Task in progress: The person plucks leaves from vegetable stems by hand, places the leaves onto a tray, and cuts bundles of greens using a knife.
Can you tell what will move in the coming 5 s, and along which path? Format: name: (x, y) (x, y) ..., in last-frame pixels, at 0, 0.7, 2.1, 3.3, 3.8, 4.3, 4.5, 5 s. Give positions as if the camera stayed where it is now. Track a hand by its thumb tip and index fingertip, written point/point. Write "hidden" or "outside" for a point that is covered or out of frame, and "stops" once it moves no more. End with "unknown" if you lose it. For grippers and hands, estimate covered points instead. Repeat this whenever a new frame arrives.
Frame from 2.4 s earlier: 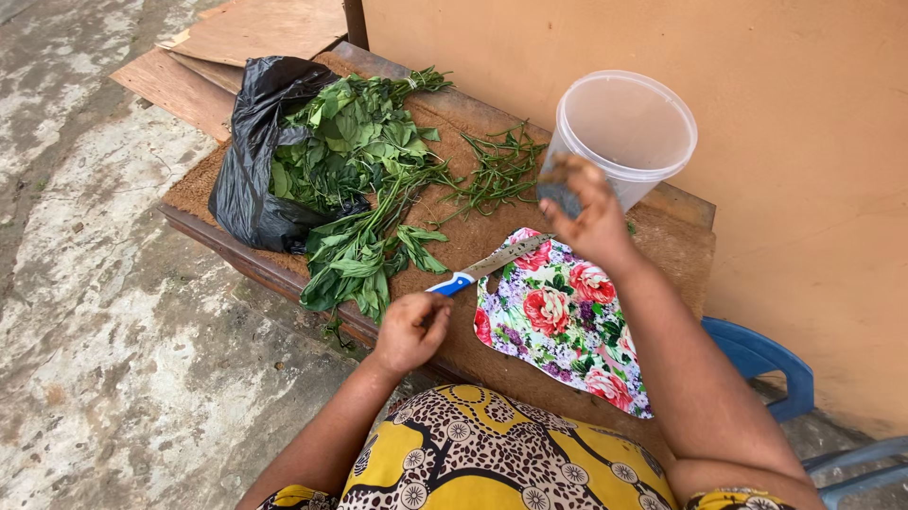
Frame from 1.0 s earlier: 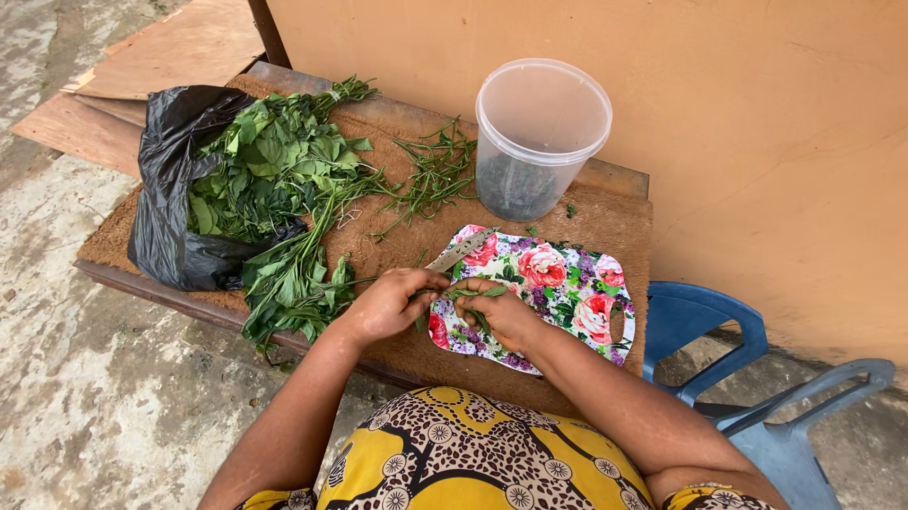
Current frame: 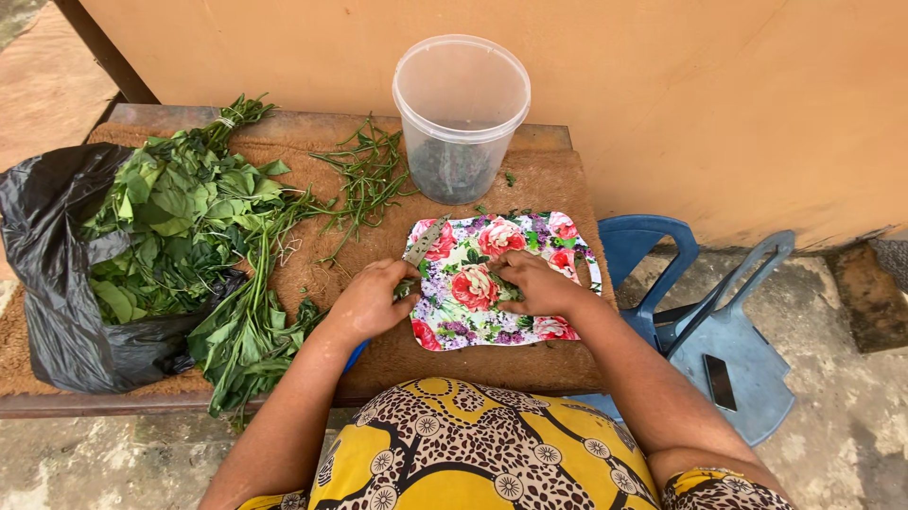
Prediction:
long leafy green stem: hidden hidden hidden (401, 315) (398, 327) (407, 334) (411, 337) (413, 326)
left hand: (416, 298)/(414, 278) (388, 307)/(396, 285) (401, 305)/(381, 327) (437, 334)/(430, 256) (381, 280)/(410, 307) (450, 323)/(424, 344) (423, 322)/(409, 326) (373, 230)/(349, 213)
right hand: (500, 304)/(491, 265) (411, 313)/(418, 301) (521, 268)/(509, 269) (424, 296)/(433, 315) (435, 309)/(431, 324) (485, 351)/(483, 347) (525, 291)/(513, 287) (512, 269)/(503, 260)

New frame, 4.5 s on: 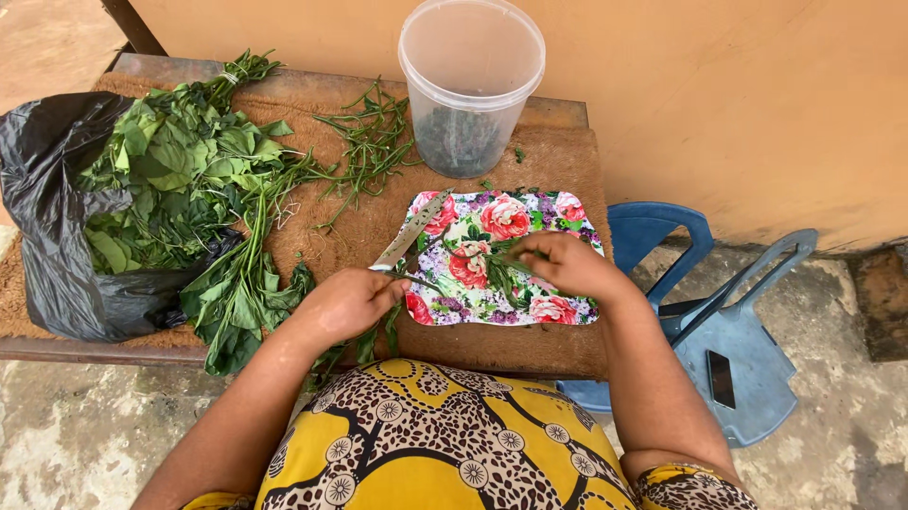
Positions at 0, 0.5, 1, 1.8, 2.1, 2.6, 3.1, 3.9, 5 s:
blue-handled knife: (386, 261) (386, 261) (386, 261) (386, 261) (391, 256) (372, 249) (411, 300) (418, 294) (315, 211)
long leafy green stem: (389, 297) (394, 279) stops
small bunch of plucked green leaves: (505, 266) (504, 258) (515, 255) (515, 255) (507, 265) (521, 251) stops
left hand: (408, 288)/(396, 291) (367, 189)/(343, 170) (468, 272)/(457, 267) (464, 289)/(455, 318) (400, 276)/(384, 256) (349, 276)/(354, 250) (347, 353)/(389, 302) (352, 348)/(383, 295) (377, 281)/(376, 251)
right hand: (519, 267)/(508, 262) (511, 245)/(502, 235) (489, 272)/(488, 268) (482, 290)/(487, 300) (502, 265)/(503, 273) (453, 287)/(461, 279) (453, 290)/(464, 286) (481, 272)/(485, 270) (447, 275)/(455, 275)

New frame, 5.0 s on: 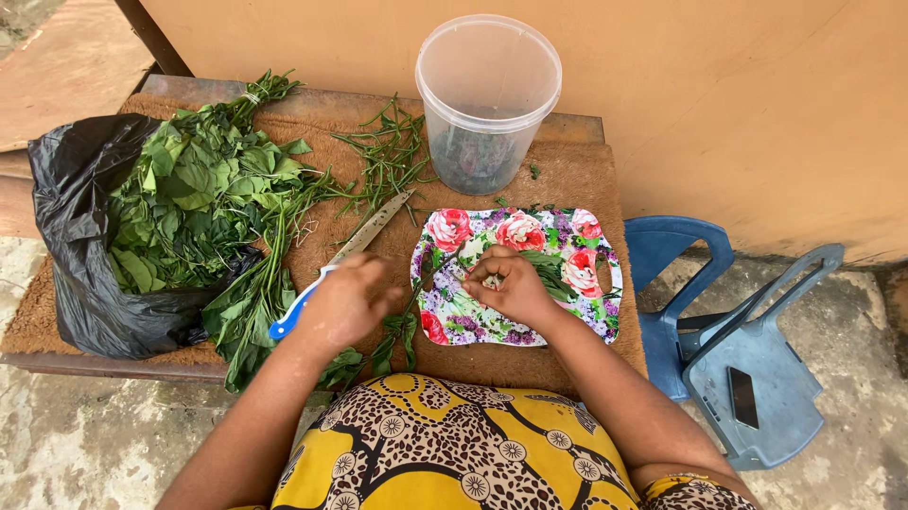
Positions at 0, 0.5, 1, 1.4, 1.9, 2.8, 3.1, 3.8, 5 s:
long leafy green stem: (414, 292) (414, 292) (396, 265) (403, 267) (403, 302) (384, 256) (396, 253) (416, 236) (474, 292)
left hand: (397, 295)/(396, 266) (385, 219)/(376, 197) (400, 271)/(399, 264) (415, 267)/(425, 269) (413, 258)/(400, 294) (368, 254)/(372, 282) (382, 251)/(387, 278) (409, 221)/(434, 236) (471, 331)/(449, 332)
right hand: (466, 290)/(474, 289) (481, 278)/(480, 278) (459, 296)/(451, 282) (427, 296)/(424, 291) (486, 282)/(493, 315) (548, 268)/(555, 253) (506, 283)/(516, 248) (436, 305)/(436, 305) (474, 313)/(465, 327)

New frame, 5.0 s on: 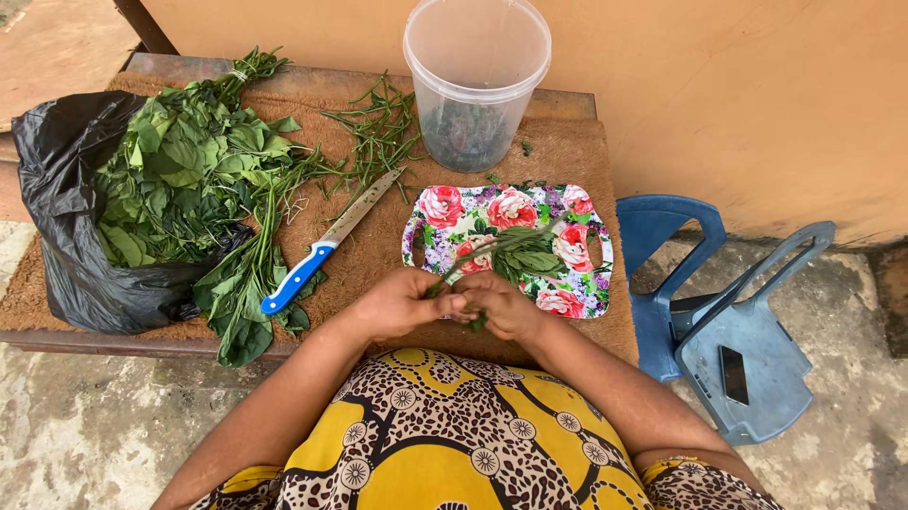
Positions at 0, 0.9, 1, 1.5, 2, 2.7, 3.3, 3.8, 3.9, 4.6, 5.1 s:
long leafy green stem: (457, 269) (390, 225) (381, 212) (412, 222) (400, 227) (408, 229) (392, 231) (344, 148) hidden hidden hidden
thin leafy green stem: hidden hidden hidden hidden hidden hidden hidden hidden hidden (246, 213) (274, 223)
left hand: (456, 311)/(436, 313) (408, 249)/(423, 256) (396, 223)/(415, 239) (454, 264)/(461, 240) (439, 256)/(441, 276) (406, 237)/(401, 268) (395, 223)/(403, 255) (339, 188)/(323, 167) (291, 207)/(280, 182) (223, 197)/(214, 205) (263, 219)/(260, 225)
right hand: (459, 294)/(451, 308) (495, 257)/(505, 238) (484, 260)/(492, 241) (446, 278)/(437, 293) (457, 288)/(449, 297) (526, 241)/(518, 224) (456, 309)/(451, 285) (476, 331)/(469, 317) (478, 332)/(471, 321) (426, 323)/(420, 312) (403, 311)/(396, 297)

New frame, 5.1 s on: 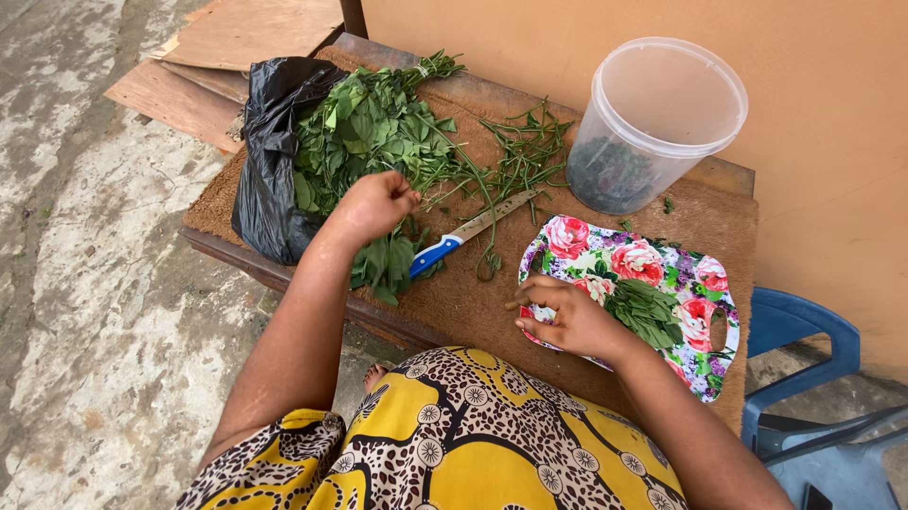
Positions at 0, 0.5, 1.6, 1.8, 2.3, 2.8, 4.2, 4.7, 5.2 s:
thin leafy green stem: (423, 205) (426, 225) (515, 174) (520, 206) (519, 259) (597, 268) (579, 283) (543, 273) (527, 272)
curved leafy green stem: hidden hidden (352, 169) (395, 197) (385, 206) stops
left hand: (416, 198)/(409, 203) (429, 262)/(427, 249) (326, 182)/(330, 182) (380, 219)/(360, 196) (464, 221)/(459, 217) (530, 276)/(526, 228) (631, 348)/(607, 342) (565, 304)/(558, 320) (545, 317)/(552, 324)
right hand: (516, 325)/(511, 309) (467, 222)/(487, 186) (530, 175)/(532, 196) (531, 208)/(527, 226) (536, 271)/(534, 289) (595, 284)/(576, 278) (627, 345)/(628, 342) (632, 330)/(628, 351) (628, 312)/(639, 301)

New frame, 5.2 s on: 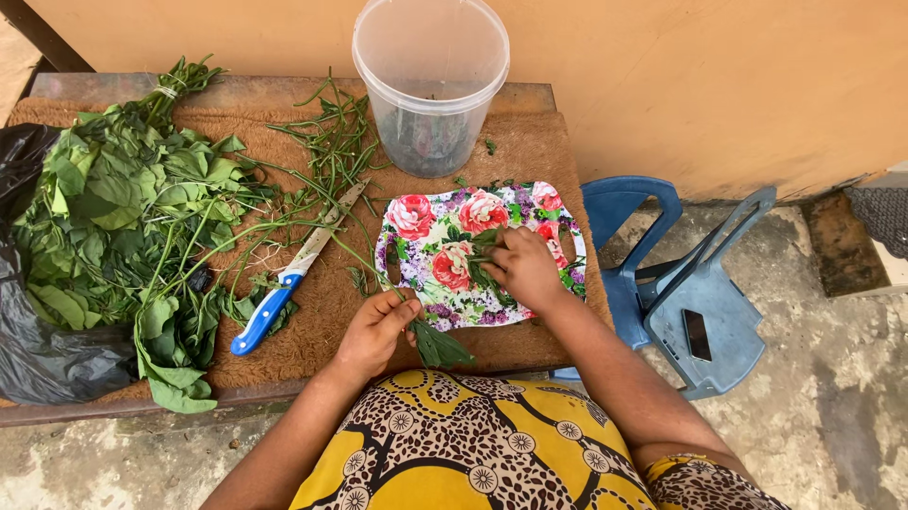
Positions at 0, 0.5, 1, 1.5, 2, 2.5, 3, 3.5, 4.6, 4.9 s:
thin leafy green stem: (375, 273) (389, 264) (419, 275) (395, 272) (318, 340) (319, 290) hidden hidden hidden hidden
curved leafy green stem: (199, 264) (199, 264) (199, 264) (199, 264) (199, 264) (199, 264) (209, 270) (193, 222) (264, 272) (304, 271)
left hand: (411, 307)/(421, 310) (447, 293)/(442, 309) (471, 296)/(472, 312) (444, 281)/(436, 309) (375, 343)/(380, 359) (355, 334)/(340, 351) (228, 276)/(211, 269) (182, 240)/(170, 233) (290, 301)/(302, 283) (304, 287)/(320, 268)
right hand: (482, 265)/(486, 251) (458, 310)/(450, 299) (484, 310)/(473, 326) (517, 246)/(523, 267) (472, 265)/(481, 246) (510, 276)/(496, 270) (498, 319)/(491, 310) (427, 340)/(424, 329) (347, 316)/(351, 327) (362, 324)/(371, 331)

